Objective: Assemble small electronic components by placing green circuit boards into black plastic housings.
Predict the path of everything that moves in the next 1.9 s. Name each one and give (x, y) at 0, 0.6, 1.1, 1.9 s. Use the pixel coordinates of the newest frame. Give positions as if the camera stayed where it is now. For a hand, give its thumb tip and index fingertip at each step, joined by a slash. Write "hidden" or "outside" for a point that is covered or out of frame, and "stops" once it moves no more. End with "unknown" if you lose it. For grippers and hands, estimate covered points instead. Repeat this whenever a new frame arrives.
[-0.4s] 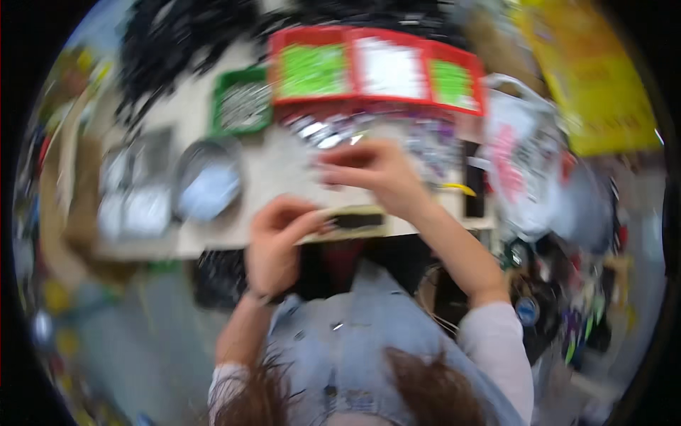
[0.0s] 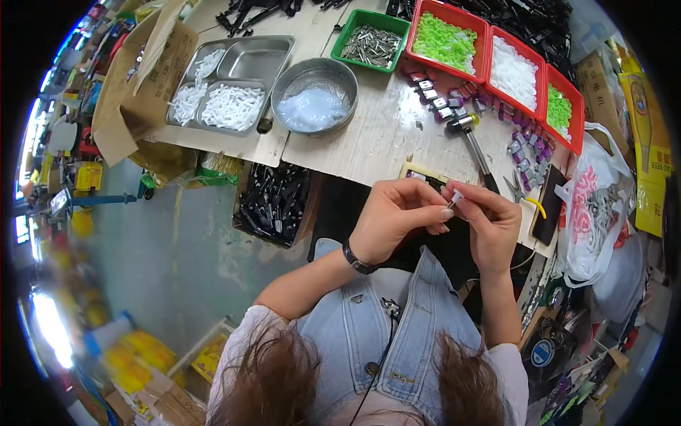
small white plastic part: (455, 197) (445, 209) (439, 200) (431, 189)
left hand: (442, 212)/(442, 205) (441, 216)/(437, 210) (423, 210)/(426, 199) (419, 218)/(421, 207)
right hand: (459, 202)/(456, 185) (450, 212)/(453, 201) (442, 191)/(445, 183) (445, 196)/(447, 185)

